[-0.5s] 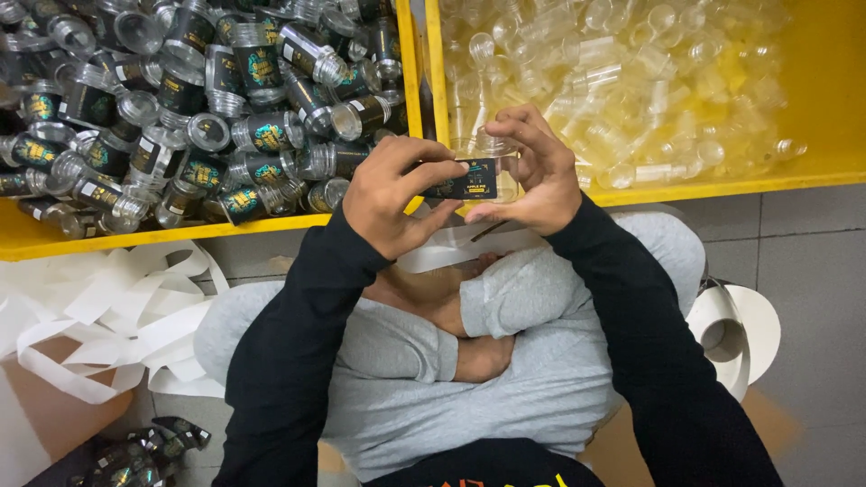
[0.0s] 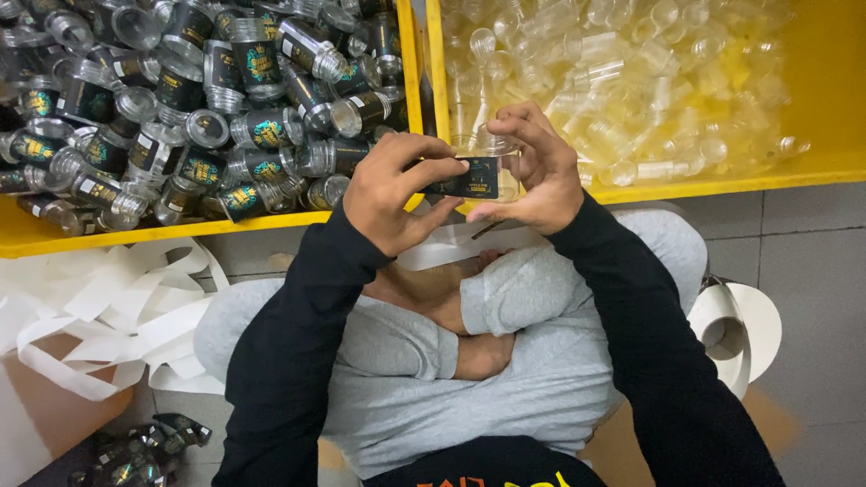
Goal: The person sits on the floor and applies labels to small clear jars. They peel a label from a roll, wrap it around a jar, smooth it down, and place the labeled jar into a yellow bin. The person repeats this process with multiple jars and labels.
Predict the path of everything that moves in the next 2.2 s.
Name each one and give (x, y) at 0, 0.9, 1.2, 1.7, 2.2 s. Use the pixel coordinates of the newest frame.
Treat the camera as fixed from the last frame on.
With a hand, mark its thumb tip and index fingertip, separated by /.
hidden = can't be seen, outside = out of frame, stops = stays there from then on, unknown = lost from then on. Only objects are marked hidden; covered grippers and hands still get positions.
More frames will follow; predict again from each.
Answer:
small clear plastic jar: (494, 168) (496, 170) (480, 175) (473, 173) (501, 140)
black printed label: (463, 179) (466, 182) (467, 195) (483, 178) (497, 162)
left hand: (457, 195)/(464, 167) (464, 208)/(466, 154) (481, 218)/(465, 129) (480, 187)/(457, 151) (444, 144)/(440, 143)
right hand: (464, 219)/(485, 120) (471, 227)/(487, 123) (471, 235)/(486, 116) (469, 227)/(484, 126) (526, 148)/(531, 107)

